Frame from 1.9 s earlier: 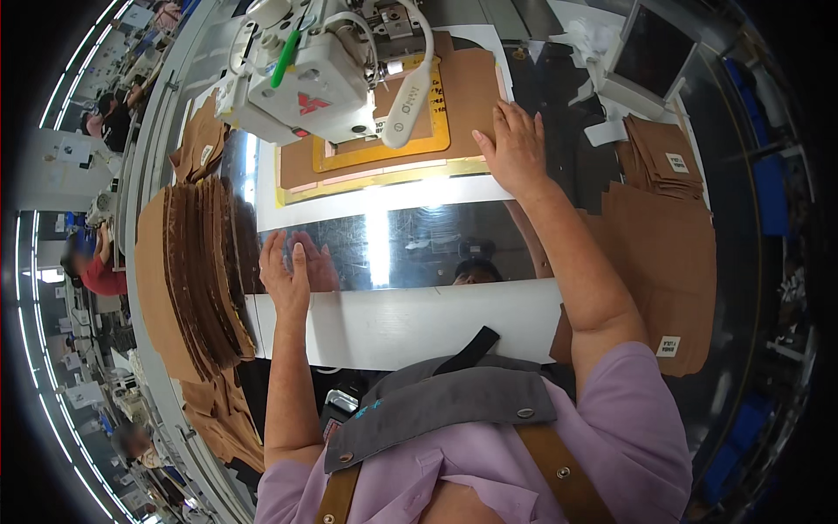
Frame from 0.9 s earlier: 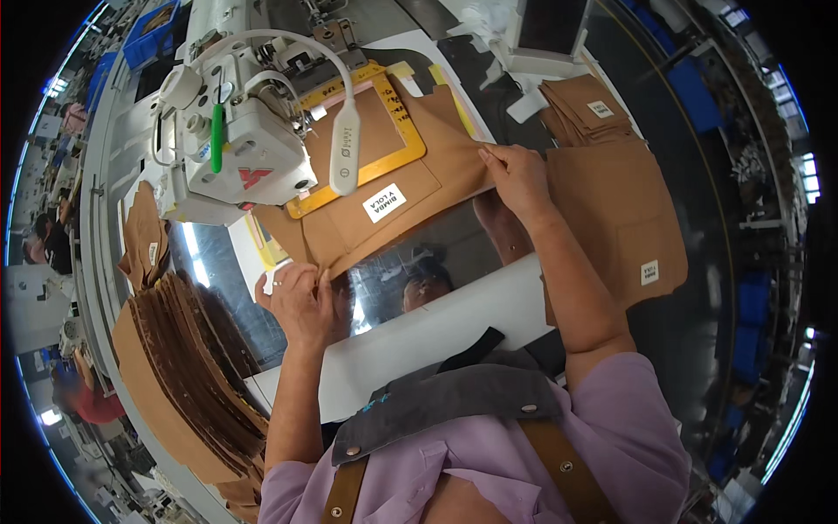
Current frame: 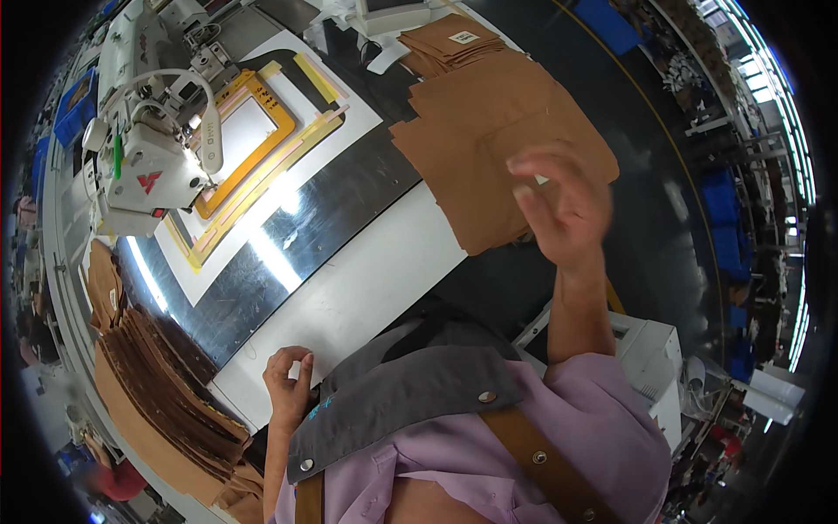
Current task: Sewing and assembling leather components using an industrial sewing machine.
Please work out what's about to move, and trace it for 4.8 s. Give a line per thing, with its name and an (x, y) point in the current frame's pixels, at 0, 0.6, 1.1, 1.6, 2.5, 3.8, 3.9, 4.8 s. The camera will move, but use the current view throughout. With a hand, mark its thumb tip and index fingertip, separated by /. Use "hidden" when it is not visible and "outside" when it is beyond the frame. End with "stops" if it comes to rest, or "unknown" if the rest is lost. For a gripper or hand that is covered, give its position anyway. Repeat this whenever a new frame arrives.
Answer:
metal stool with red cushion: hidden hidden (388, 448) (397, 440) (413, 412) hidden hidden hidden
left hand: (313, 358)/(310, 359) (339, 422)/(332, 417) (411, 420)/(392, 401) (412, 391)/(411, 392) (408, 349)/(403, 347) (356, 370)/(355, 364) (362, 375)/(362, 369) (334, 398)/(336, 391)

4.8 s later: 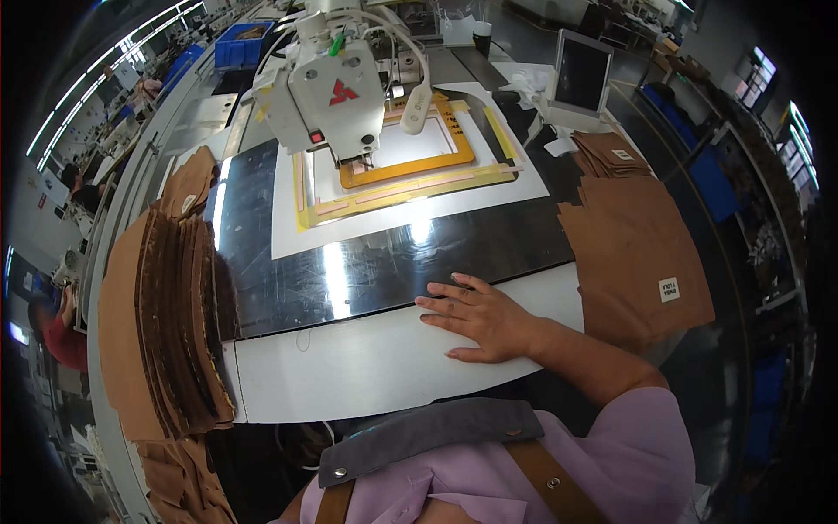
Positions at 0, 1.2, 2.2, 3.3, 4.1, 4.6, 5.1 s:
thin translucent white sheet: hidden hidden (552, 148) (552, 148) (550, 147) (555, 144) (392, 223)
left hand: (344, 448)/(350, 443) (348, 297)/(351, 286) (344, 290)/(345, 282) (345, 290)/(345, 281) (348, 287)/(347, 280) (351, 287)/(348, 280) (385, 217)/(384, 227)
right hand: (448, 352)/(425, 316) (448, 356)/(427, 326) (550, 150)/(555, 149) (558, 151)/(558, 149) (559, 150)/(560, 147) (562, 134)/(562, 132) (406, 224)/(407, 212)

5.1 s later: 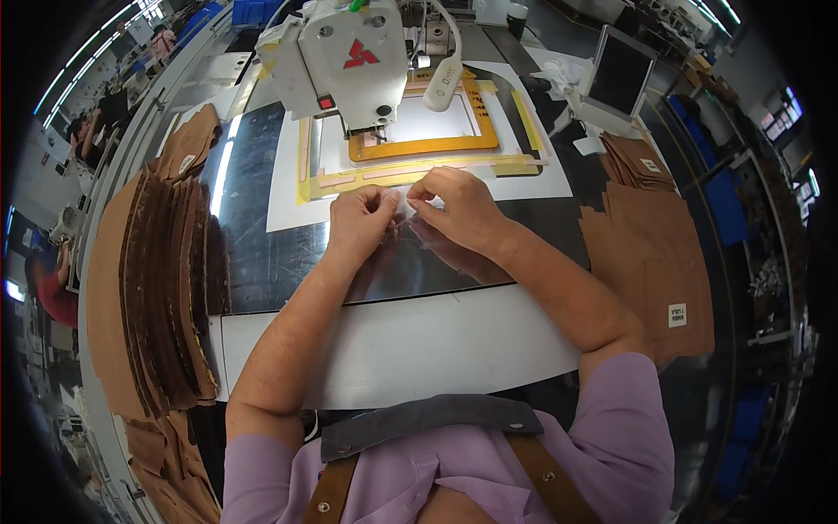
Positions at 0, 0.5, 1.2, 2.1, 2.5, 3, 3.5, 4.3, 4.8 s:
thin translucent white sheet: (403, 204) (400, 175) (424, 164) (427, 160) (426, 160) hidden hidden hidden hidden
large plain brown panel: (110, 295) (110, 295) (110, 295) (110, 295) (110, 295) (110, 295) (92, 322) (190, 331) (399, 318)
left hand: (396, 196)/(394, 206) (370, 177)/(364, 177) (422, 214)/(405, 170) (422, 210)/(385, 165) (421, 207)/(384, 165) (411, 189)/(378, 156) (121, 243)/(117, 249) (257, 292)/(257, 286) (385, 269)/(368, 219)
right hand: (419, 206)/(421, 194) (429, 225)/(434, 191) (436, 201)/(449, 165) (442, 189)/(469, 157) (442, 190)/(469, 158) (469, 165)/(504, 146) (483, 153)/(511, 132) (451, 166)/(419, 195) (463, 220)/(453, 203)

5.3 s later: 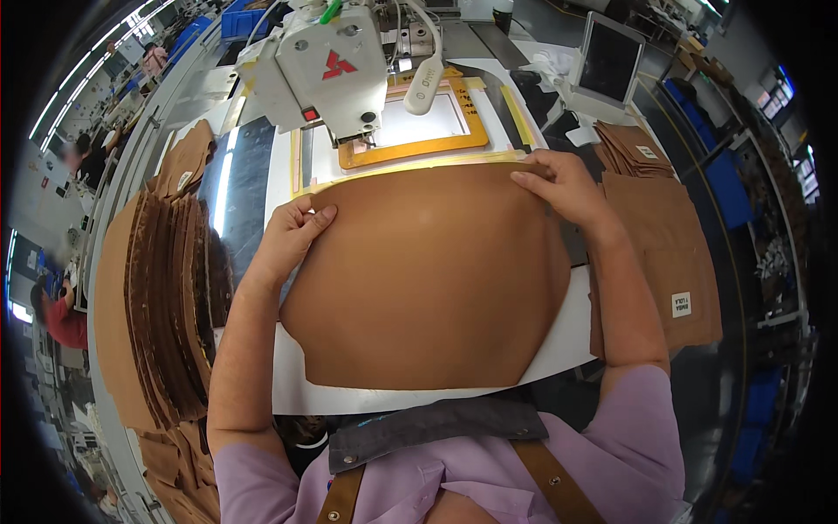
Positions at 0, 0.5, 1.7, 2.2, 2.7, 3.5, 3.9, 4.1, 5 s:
large plain brown panel: (426, 278) (432, 243) (431, 120) (402, 126) (401, 140) (435, 125) (432, 126) (433, 125) (411, 127)
left hand: (332, 215)/(333, 220) (327, 179)/(316, 184) (326, 222)/(306, 181) (322, 231)/(309, 190) (330, 234)/(313, 192) (314, 230)/(308, 191) (312, 230)/(306, 191) (317, 229)/(311, 191) (305, 212)/(302, 197)
right hand: (516, 180)/(524, 184) (485, 140)/(495, 148) (513, 154)/(515, 129) (524, 190)/(525, 151) (528, 187)/(527, 149) (519, 191)/(526, 156) (517, 191)/(524, 156) (520, 190)/(527, 157) (618, 143)/(626, 143)

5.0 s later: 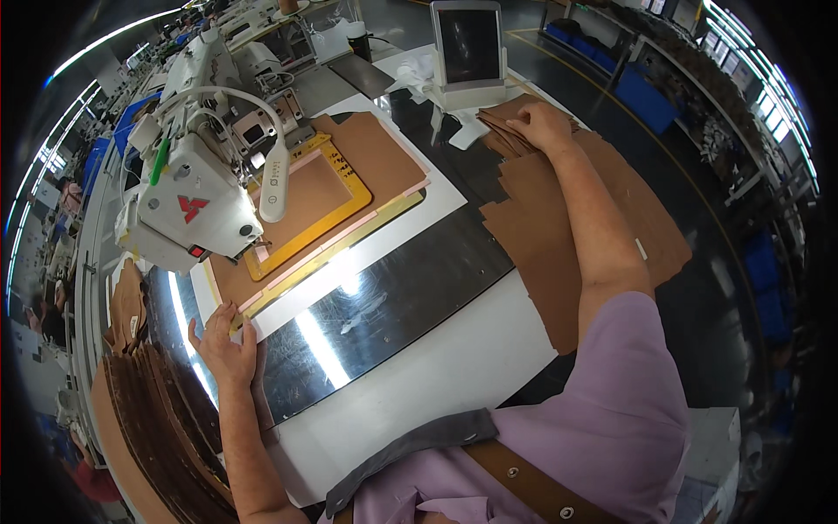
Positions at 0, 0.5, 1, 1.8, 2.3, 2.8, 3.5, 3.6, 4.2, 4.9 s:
small brown pocket piece with white label: (526, 115) (525, 112) (369, 276) (348, 287) (342, 278) (330, 228) (311, 212) (308, 208) (305, 198) (309, 199)
left hand: (243, 324)/(234, 310) (241, 317)/(232, 307) (319, 278)/(315, 264) (299, 283)/(296, 280) (279, 287)/(276, 284) (241, 232)/(239, 224) (267, 209)/(263, 204) (263, 203)/(259, 200) (265, 197)/(259, 195) (252, 199)/(245, 200)
right hand: (513, 121)/(521, 118) (530, 124)/(532, 121) (389, 296)/(386, 277) (330, 256)/(335, 249) (337, 241)/(344, 236) (298, 187)/(304, 182) (301, 179)/(301, 170) (312, 169)/(314, 163) (325, 152)/(331, 147) (329, 150)/(331, 146)

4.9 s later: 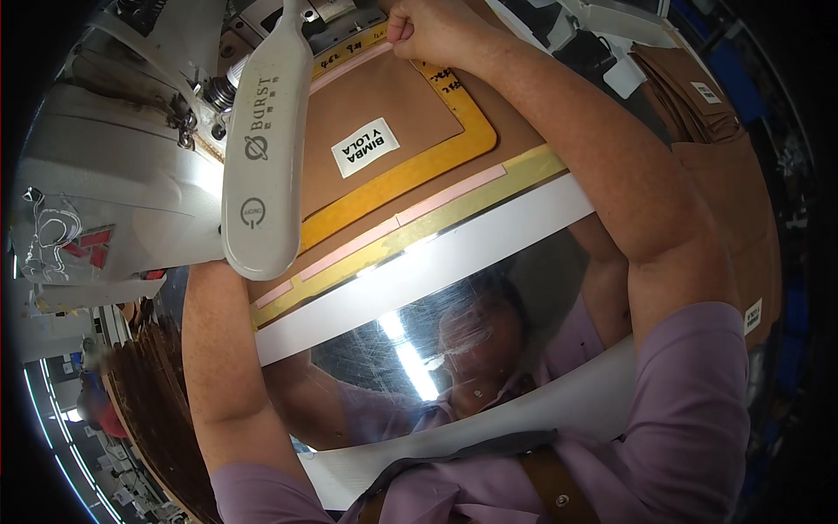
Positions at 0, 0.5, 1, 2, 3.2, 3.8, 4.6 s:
small brown pocket piece with white label: (360, 124) (356, 124) (354, 130) (353, 136) (342, 137) (342, 133) (347, 138)
left hand: (270, 123)/(261, 125) (253, 151)/(246, 147) (248, 170)/(239, 162) (341, 259)/(306, 220) (327, 256)/(303, 216) (321, 264)/(300, 222) (318, 267)/(311, 245)
right hand: (396, 50)/(399, 45) (366, 75)/(366, 74) (287, 145)/(281, 122) (293, 154)/(285, 121) (292, 162)/(284, 118) (290, 159)/(276, 124) (283, 219)/(263, 198)

